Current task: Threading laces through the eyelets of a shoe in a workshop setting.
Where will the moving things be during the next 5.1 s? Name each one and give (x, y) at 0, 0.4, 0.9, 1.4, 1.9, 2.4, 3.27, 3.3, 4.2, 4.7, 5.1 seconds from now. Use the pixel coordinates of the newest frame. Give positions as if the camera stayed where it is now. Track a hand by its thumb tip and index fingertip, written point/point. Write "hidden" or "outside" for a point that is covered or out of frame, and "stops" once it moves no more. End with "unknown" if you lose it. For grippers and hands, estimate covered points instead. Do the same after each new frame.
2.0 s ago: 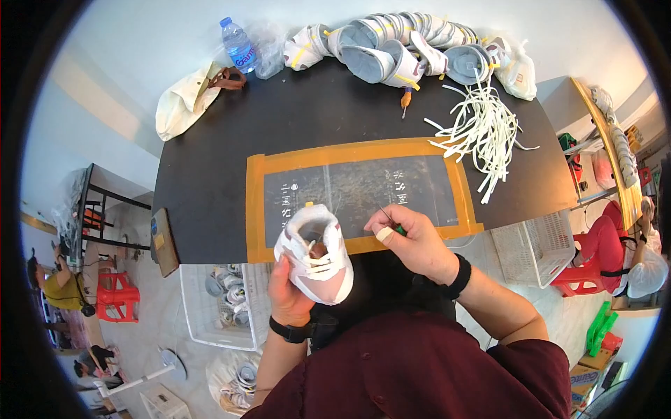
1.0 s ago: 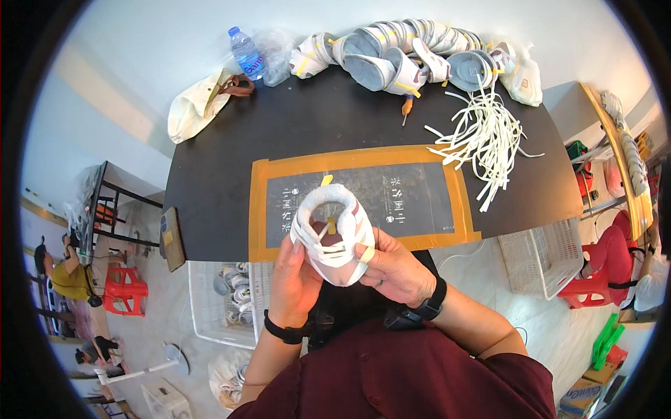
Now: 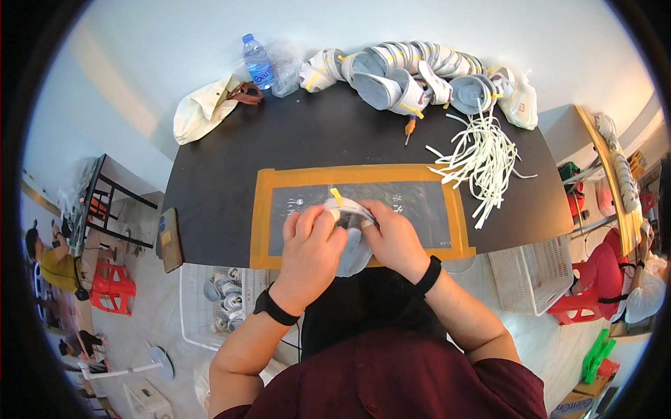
white and pink shoe upper: (347, 230) (342, 226) (361, 230) (359, 230) (354, 227) (353, 223) (343, 223) stops
left hand: (340, 246)/(340, 236) (346, 278)/(354, 266) (350, 230)/(349, 224) (349, 223)/(352, 216) (344, 211)/(343, 208) (347, 212)/(347, 205) (339, 206)/(333, 204) stops
right hand: (364, 223)/(364, 207) (367, 223)/(367, 201) (368, 254)/(362, 242) (364, 258)/(358, 239) (361, 257)/(359, 222) (361, 256)/(357, 226) (355, 251)/(353, 222) (355, 250)/(352, 221) (358, 251)/(353, 225) stops

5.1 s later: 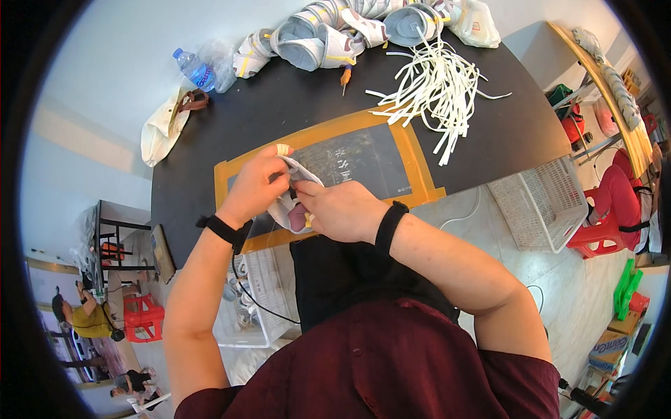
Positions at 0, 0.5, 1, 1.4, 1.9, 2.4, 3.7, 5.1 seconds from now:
left hand: (284, 178)/(281, 178) (288, 177)/(287, 176) (268, 197)/(280, 181) (274, 205)/(273, 197) (275, 198)/(277, 193) (287, 201)/(280, 200) (273, 198)/(271, 189) (275, 188)/(277, 182)
right hand: (315, 217)/(306, 196) (315, 215)/(307, 194) (322, 222)/(309, 201) (324, 232)/(307, 209) (320, 231)/(302, 209) (319, 230)/(301, 205) (307, 221)/(297, 196) (304, 216)/(299, 191)

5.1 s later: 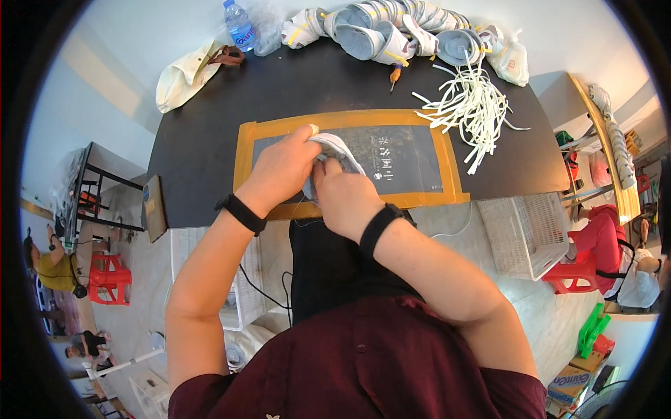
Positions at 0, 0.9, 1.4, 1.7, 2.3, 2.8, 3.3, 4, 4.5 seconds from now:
white and pink shoe upper: (331, 162) (337, 230) (337, 238) (333, 250) (304, 251) (197, 262) hidden hidden hidden
white and pink shoe upper: (359, 42) (359, 42) (359, 42) (359, 42) (359, 42) (359, 42) (369, 42) (324, 154) (342, 209)
left hand: (309, 159)/(312, 154) (300, 212)/(322, 203) (316, 264)/(293, 218) (342, 284)/(322, 237) (310, 277)/(286, 240) (200, 271)/(181, 260) (295, 244)/(292, 221) (302, 167)/(308, 145) (324, 205)/(329, 183)
right hand: (329, 195)/(328, 170) (373, 257)/(341, 237) (357, 233)/(338, 236) (341, 227)/(332, 247) (320, 234)/(315, 255) (339, 225)/(328, 218) (383, 38)/(388, 31) (333, 236)/(327, 203) (361, 205)/(344, 158)

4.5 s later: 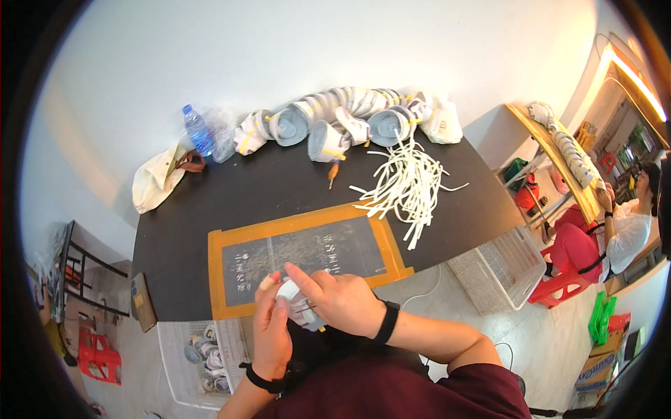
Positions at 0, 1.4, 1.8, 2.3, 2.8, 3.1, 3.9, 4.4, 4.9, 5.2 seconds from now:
white and pink shoe upper: (300, 303) (301, 281) (301, 283) (296, 287) (294, 288) (293, 289) (267, 254) (279, 258) stops
green-handled lacing awl: hidden (336, 266) (331, 277) (325, 290) (337, 289) (335, 290) (333, 288) (306, 269) stops
white shoelace: hidden (324, 263) (327, 263) (322, 277) (335, 276) (334, 278) (270, 247) (296, 248) stops
left hand: (285, 301)/(286, 282) (298, 294)/(300, 282) (300, 294)/(300, 287) (292, 299)/(291, 290) (291, 302)/(291, 289) (295, 304)/(290, 289) (264, 263)/(262, 254) (282, 265)/(281, 261) (284, 273)/(280, 265) (283, 273)/(281, 267)
right hand: (316, 296)/(292, 263) (335, 262)/(335, 262) (329, 269)/(331, 269) (304, 295)/(304, 289) (311, 292)/(312, 289) (309, 293)/(312, 290) (335, 287)/(336, 284) (307, 272)/(300, 265) (307, 275)/(303, 271) (306, 277)/(298, 269)

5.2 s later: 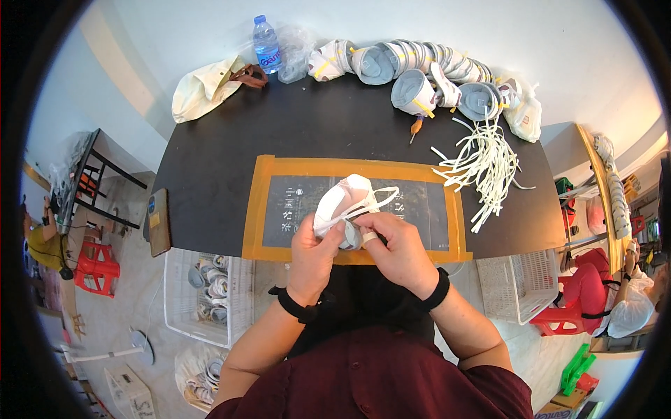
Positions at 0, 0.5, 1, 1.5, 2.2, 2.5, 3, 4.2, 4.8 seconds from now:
white and pink shoe upper: (344, 211) (348, 209) (344, 210) (346, 212) (343, 208) (348, 219) (361, 273) (370, 287) (335, 265)
green-handled lacing awl: (368, 229) (357, 214) hidden hidden hidden (353, 189) (367, 269) (399, 235) (379, 259)
white shoelace: (369, 202) (383, 197) (385, 197) (386, 201) (383, 199) (344, 223) hidden (368, 266) (310, 268)
left hand: (341, 223)/(338, 215) (340, 225)/(338, 223) (335, 227)/(335, 231) (334, 224)/(338, 228) (331, 222)/(334, 225) (336, 225)/(340, 221) (340, 293)/(356, 286) (343, 314)/(358, 309) (318, 301)/(323, 285)
right hand: (367, 234)/(359, 223) (366, 230)/(359, 221) (356, 226)/(350, 218) (347, 228)/(342, 224) (338, 229)/(338, 215) (366, 219)/(357, 206) (379, 272)/(369, 266) (386, 240)/(382, 236) (403, 273)/(388, 265)

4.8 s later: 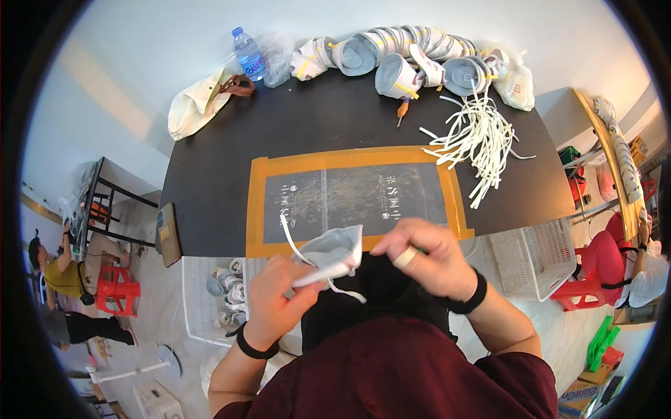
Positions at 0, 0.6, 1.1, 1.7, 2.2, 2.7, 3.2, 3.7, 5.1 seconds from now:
white and pink shoe upper: (329, 255) (324, 267) (315, 259) (313, 257) (327, 249) (331, 252) (333, 264) (307, 260) (322, 265)
green-handled lacing awl: (370, 244) (359, 264) (386, 258) (360, 258) (337, 257) (342, 282) (369, 274) (392, 266) (361, 223)
white shoelace: (305, 260) (340, 281) (337, 266) (334, 256) (341, 265) (350, 285) (358, 305) (340, 290) (338, 274)
left hand: (317, 291)/(319, 275) (314, 277)/(322, 270) (291, 261)/(301, 246) (291, 256)/(302, 239) (312, 267)/(322, 257) (329, 280)/(330, 267) (332, 285)/(329, 279) (288, 276)/(291, 255) (240, 243)/(290, 232)
right hand: (393, 254)/(377, 248) (344, 277)/(336, 276) (368, 273)/(364, 276) (370, 250)/(362, 256) (338, 272)/(342, 259) (349, 285)/(348, 275) (346, 284)/(351, 285) (371, 277)/(365, 275) (356, 230)/(338, 233)

